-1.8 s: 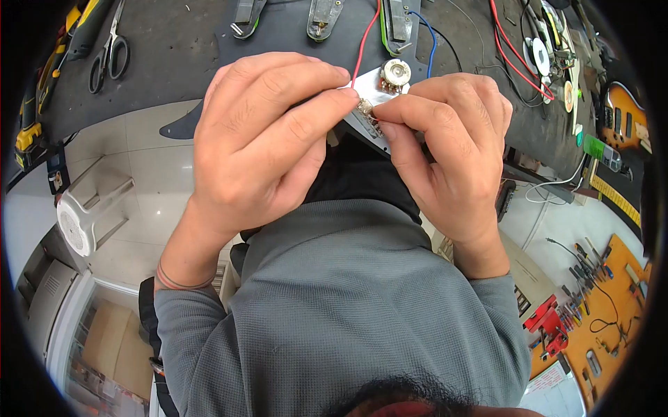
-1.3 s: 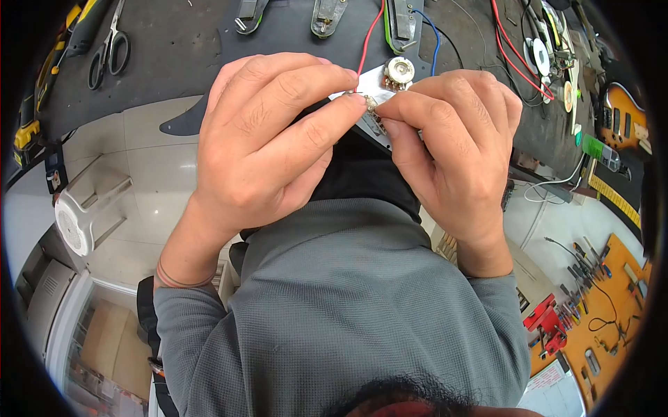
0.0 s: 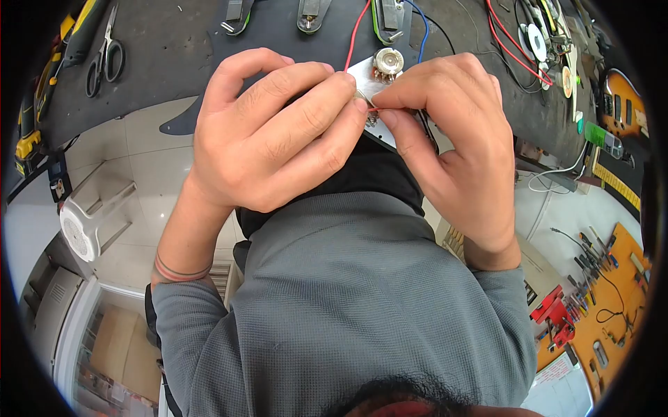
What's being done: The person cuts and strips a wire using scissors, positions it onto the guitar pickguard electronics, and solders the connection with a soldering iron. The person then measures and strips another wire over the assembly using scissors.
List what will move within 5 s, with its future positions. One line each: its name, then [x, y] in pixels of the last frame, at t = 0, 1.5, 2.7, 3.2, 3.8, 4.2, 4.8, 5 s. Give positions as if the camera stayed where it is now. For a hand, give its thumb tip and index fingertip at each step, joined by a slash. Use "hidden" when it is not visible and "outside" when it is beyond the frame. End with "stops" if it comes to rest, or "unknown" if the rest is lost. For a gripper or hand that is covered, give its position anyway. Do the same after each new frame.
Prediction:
short red wire: [374, 109] [376, 111] [401, 134] stops
left hand: [337, 116]/[357, 105] [334, 114]/[362, 100] [333, 119]/[362, 100] [310, 106]/[345, 96] outside unknown
right hand: [396, 114]/[392, 105] [406, 123]/[399, 108] [411, 136]/[397, 100] [430, 131]/[425, 97] [537, 100]/[542, 82] [521, 68]/[530, 54] outside unknown

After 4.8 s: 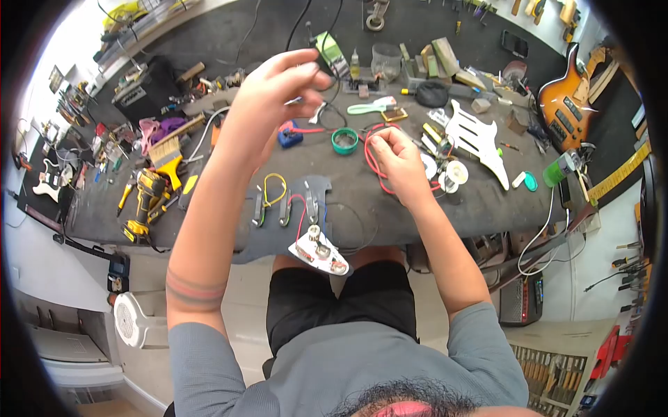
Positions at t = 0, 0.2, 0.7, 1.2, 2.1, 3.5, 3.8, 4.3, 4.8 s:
orange and black soldering iron: hidden outside [308, 31] [265, 70] [300, 114] [302, 112] [309, 113] stops
left hand: [311, 67]/[315, 59] [378, 25]/[354, 23] outside [253, 55]/[254, 66] [293, 103]/[294, 105] [294, 102]/[294, 100] [300, 103]/[299, 102] stops
right hand: [372, 139]/[371, 145] [381, 122]/[381, 126] [372, 142]/[378, 140] [385, 131]/[390, 134] [382, 133]/[386, 135] stops

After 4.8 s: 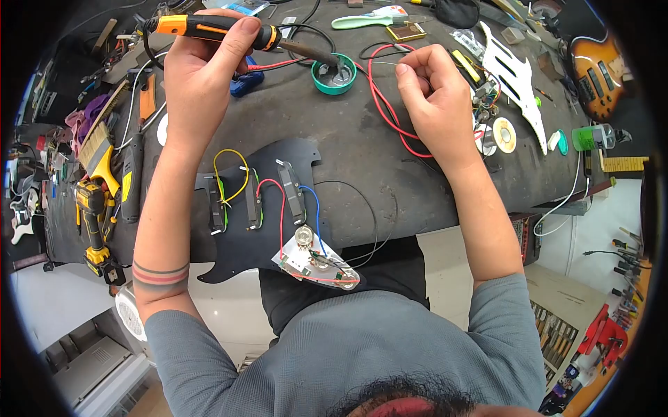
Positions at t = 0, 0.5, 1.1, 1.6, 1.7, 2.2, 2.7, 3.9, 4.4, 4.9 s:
orange and black soldering iron: [267, 38] [225, 36] [165, 62] [158, 70] [153, 72] [147, 75] [140, 74] hidden [68, 120] [102, 188]
thin silver solder wire: [388, 64] [389, 64] [360, 52] [342, 66] [342, 65] [342, 57] hidden hidden hidden [332, 253]
solder spool with yellow label: [499, 136] [499, 136] [499, 136] [499, 136] [499, 136] [499, 136] [487, 134] hidden [332, 114] hidden
left hand: [243, 24]/[245, 21] [192, 22]/[203, 22] [137, 50]/[149, 62] [128, 65]/[142, 62] [123, 67]/[138, 66] [118, 73]/[133, 71] [117, 73]/[128, 73] unknown
right hand: [399, 69]/[408, 71] [401, 69]/[409, 71] [373, 40]/[380, 41] [353, 59]/[359, 55] [352, 60]/[358, 55] [356, 53]/[360, 48] unknown

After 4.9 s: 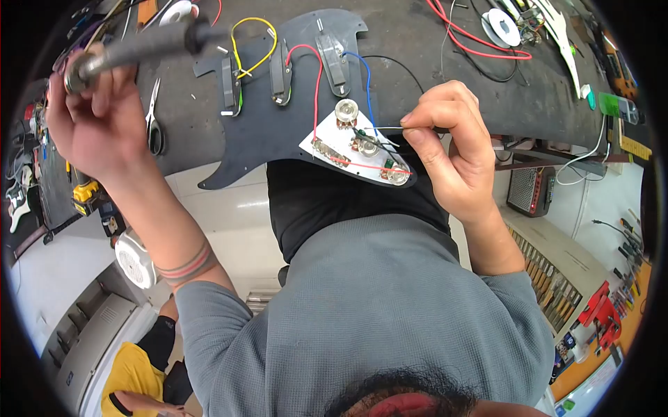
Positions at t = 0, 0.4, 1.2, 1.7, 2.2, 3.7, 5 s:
orange and black soldering iron: [83, 71] [147, 167] [168, 168] [171, 172] [173, 169] stops
thin silver solder wire: [388, 128] [366, 137] [355, 135] [349, 141] [346, 142] hidden [342, 145]
left hand: [57, 86]/[76, 77] [106, 177]/[128, 155] [124, 178]/[147, 154] [129, 183]/[153, 159] [130, 180]/[153, 154] [134, 176]/[158, 152] [134, 175]/[159, 153]
right hand: [407, 129]/[410, 123] [387, 136]/[383, 129] [380, 134]/[374, 127] [374, 137]/[366, 130] [369, 133]/[364, 129] unknown

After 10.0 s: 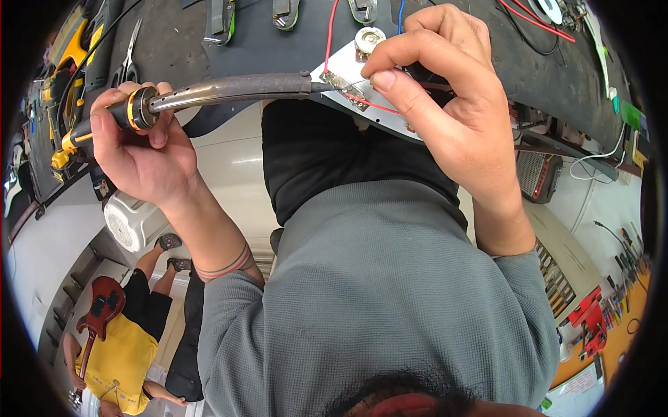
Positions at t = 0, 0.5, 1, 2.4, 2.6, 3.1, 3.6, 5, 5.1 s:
thin silver solder wire: [357, 82] [359, 84] [370, 72] [482, 8] [487, 7] [494, 16] [491, 18] [485, 26] [484, 27]
right hand: [387, 83]/[385, 72] [386, 86]/[384, 75] [388, 75]/[389, 63] [497, 20]/[503, 17] [501, 24]/[508, 19] [504, 31]/[513, 24] [500, 32]/[508, 22] unknown

